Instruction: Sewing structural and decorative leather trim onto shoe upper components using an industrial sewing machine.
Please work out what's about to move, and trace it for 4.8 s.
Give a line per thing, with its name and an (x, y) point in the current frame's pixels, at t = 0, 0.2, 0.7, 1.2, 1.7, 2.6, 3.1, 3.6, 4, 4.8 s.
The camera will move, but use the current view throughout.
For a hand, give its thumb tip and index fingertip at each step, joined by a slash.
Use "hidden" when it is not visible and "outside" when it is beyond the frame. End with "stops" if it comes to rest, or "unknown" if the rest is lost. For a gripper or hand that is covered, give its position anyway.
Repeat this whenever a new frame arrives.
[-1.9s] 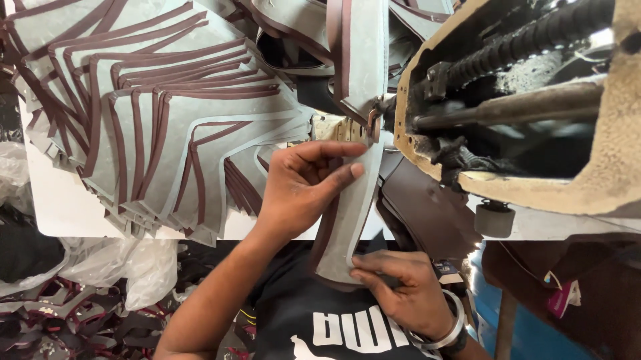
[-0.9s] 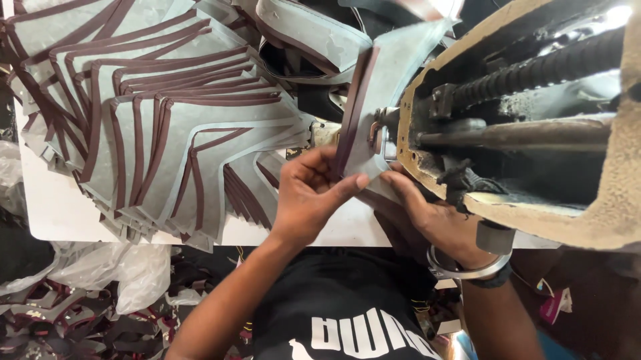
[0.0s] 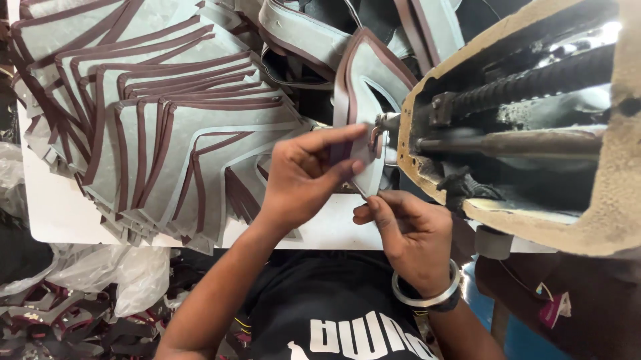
grey shoe panel with maroon trim: (361, 105) (363, 86) (355, 74) (355, 74) (355, 74) (355, 74) (355, 74) hidden hidden hidden
grey shoe panel with maroon trim: (210, 163) (210, 163) (215, 161) (284, 225) (354, 230) (353, 206) (367, 150) (366, 121) (367, 96) (365, 68)
dark brown leather piece: hidden hidden (415, 211) (342, 211) (340, 239) (328, 240) (343, 144) (347, 121) (345, 96) (340, 66)
left hand: (359, 166)/(362, 130) (363, 133)/(363, 96) (263, 163)/(241, 146) (292, 197)/(291, 195) (349, 219)/(351, 204) (359, 149)/(358, 118) (358, 186)/(356, 165) (347, 180)/(345, 147) (355, 187)/(362, 154) (204, 126)/(194, 106)
right hand: (374, 201)/(367, 201) (389, 212)/(394, 210) (439, 216)/(445, 216) (362, 230)/(358, 220) (361, 274)/(364, 265) (366, 258)/(367, 247) (394, 202)/(393, 185) (362, 214)/(369, 206) (370, 209)/(365, 203) (440, 232)/(443, 219)

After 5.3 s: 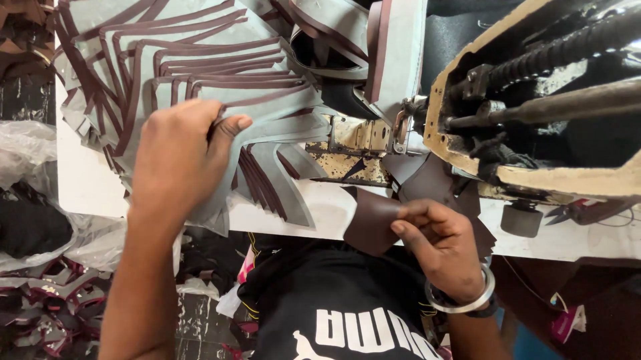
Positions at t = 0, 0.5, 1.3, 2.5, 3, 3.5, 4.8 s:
grey shoe panel with maroon trim: (235, 135) (368, 205) (369, 204) (390, 111) (398, 74) (393, 35) (377, 92)
dark brown leather piece: (379, 220) (362, 254) (341, 227) (371, 123) (373, 75) (369, 24) hidden
left hand: (239, 115)/(219, 119) (352, 208)/(358, 200) (381, 158)/(387, 140) (388, 129)/(381, 97) (369, 169)/(381, 143) (400, 104)/(400, 63) (398, 18)/outside
right hand: (399, 227)/(398, 216) (383, 242)/(379, 233) (368, 263)/(369, 250) (423, 165)/(426, 143) (384, 188)/(378, 187) (415, 167)/(402, 166) (445, 210)/(467, 200)

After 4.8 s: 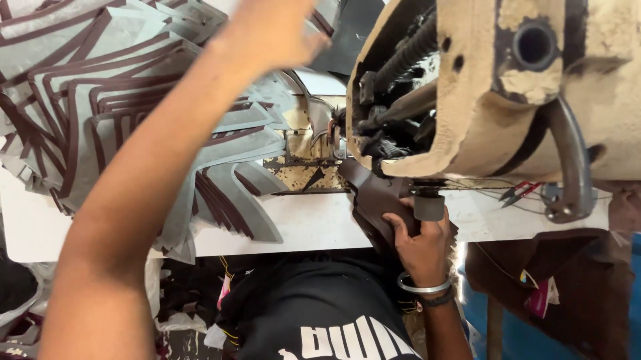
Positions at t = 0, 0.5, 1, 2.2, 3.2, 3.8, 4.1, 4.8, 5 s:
bundle of grey and maroon panels: (235, 198) (235, 198) (235, 198) (235, 198) (205, 179) (208, 192) (236, 207) (240, 224) (239, 210)
left hand: (320, 46)/(316, 5) (349, 50)/(359, 33) (201, 75)/(179, 63) (144, 164)/(139, 157) (177, 198)/(159, 170) (148, 177)/(146, 159) (138, 162)/(127, 141) (133, 276)/(172, 198) (196, 268)/(173, 193)
right hand: (390, 214)/(408, 202) (389, 215)/(407, 204) (402, 208)/(411, 202) (213, 253)/(206, 188) (209, 174)/(188, 196) (181, 193)/(181, 182) (227, 225)/(221, 194) (268, 287)/(260, 254) (251, 302)/(243, 243)

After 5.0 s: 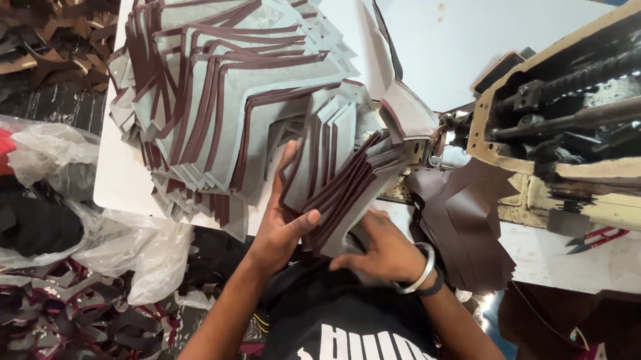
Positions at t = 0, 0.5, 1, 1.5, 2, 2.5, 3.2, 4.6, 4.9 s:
grey shoe panel with maroon trim: hidden hidden hidden hidden hidden hidden hidden (346, 124) (374, 184)
dark brown leather piece: hidden hidden hidden hidden hidden hidden hidden (446, 204) (408, 190)
bundle of grey and maroon panels: (339, 180) (329, 188) (342, 180) (336, 179) (352, 180) (288, 143) (307, 139) stops
left hand: (316, 217)/(291, 149) (311, 192)/(322, 188) (315, 195)/(321, 186) (300, 189)/(328, 185) (361, 247)/(334, 186) outside (143, 50)/(122, 24) (323, 153)/(318, 149) (365, 181)/(371, 181)
right hand: (335, 269)/(335, 212) (320, 259)/(330, 212) (345, 232)/(342, 205) (325, 245)/(329, 217) (322, 237)/(330, 197) (279, 199)/(294, 155) (374, 222)/(385, 198) (459, 225)/(461, 222) (410, 206)/(411, 195)

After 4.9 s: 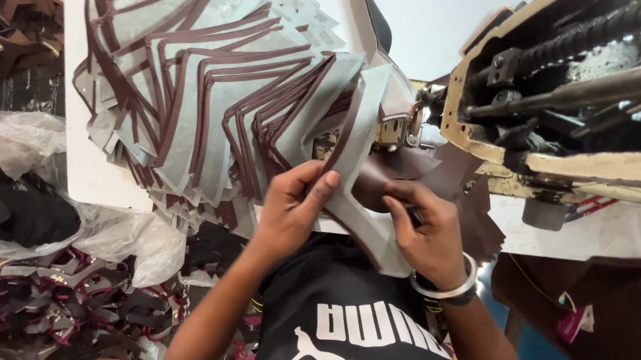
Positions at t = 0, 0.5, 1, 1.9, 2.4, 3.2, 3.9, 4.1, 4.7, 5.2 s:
grey shoe panel with maroon trim: (346, 180) (386, 178) (381, 191) (382, 211) (381, 189) (405, 112) (411, 79) (412, 66) (380, 56) (380, 56)
grey shoe panel with maroon trim: (306, 120) (306, 120) (306, 120) (306, 120) (306, 120) (306, 120) (306, 120) (306, 120) (306, 120) (298, 136)
dark brown leather piece: (386, 182) (365, 176) (356, 188) (355, 226) (349, 216) (384, 110) (390, 83) (390, 59) (360, 61) (360, 61)
dark brown leather piece: hidden hidden hidden hidden hidden hidden hidden hidden (443, 191) (417, 186)
left hand: (334, 178)/(343, 175) (377, 202)/(375, 190) (369, 209)/(373, 201) (390, 174)/(394, 158) (400, 133)/(406, 116) (402, 146)/(400, 131) (387, 157)/(399, 133) (404, 129)/(411, 93) (405, 139)/(378, 126) (302, 131)/(284, 100)
right hand: (388, 200)/(389, 187) (392, 228)/(393, 218) (388, 229)/(386, 226) (378, 271)/(383, 262) (380, 248)/(379, 235) (435, 154)/(440, 132) (403, 171)/(400, 171) (416, 151)/(405, 151) (460, 197)/(468, 201) (440, 197)/(439, 178)

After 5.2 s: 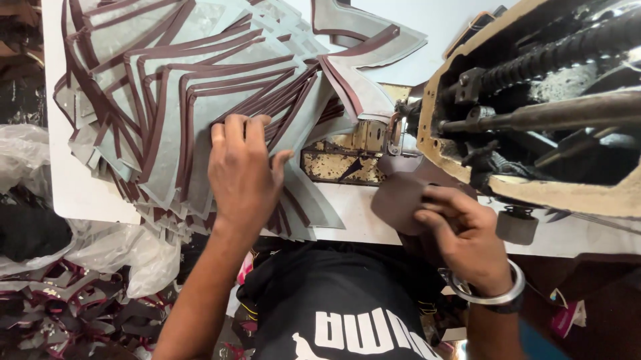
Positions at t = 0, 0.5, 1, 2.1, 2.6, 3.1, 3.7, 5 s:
grey shoe panel with maroon trim: (285, 150) (339, 204) (366, 214) (388, 143) (393, 121) (386, 113) (383, 75) (374, 84)
grey shoe panel with maroon trim: hidden (307, 121) (307, 121) (307, 121) (307, 121) (307, 121) hidden (356, 194)
dark brown leather piece: (403, 202) (371, 197) (345, 227) (365, 141) (375, 129) (366, 105) (360, 76) (350, 81)
dark brown leather piece: hidden hidden hidden hidden hidden hidden (427, 203) (369, 260)
left hand: (285, 151)/(265, 122) (332, 185)/(337, 177) (364, 190)/(369, 168) (386, 159)/(385, 134) (390, 122)/(376, 81) (372, 175)/(382, 145) (389, 100)/(369, 48) (354, 193)/(362, 192)
right hand: (425, 213)/(424, 194) (381, 200)/(379, 191) (372, 263)/(373, 253) (406, 204)/(405, 187) (413, 168)/(420, 156) (388, 195)/(383, 193) (445, 205)/(465, 199) (377, 251)/(373, 242)

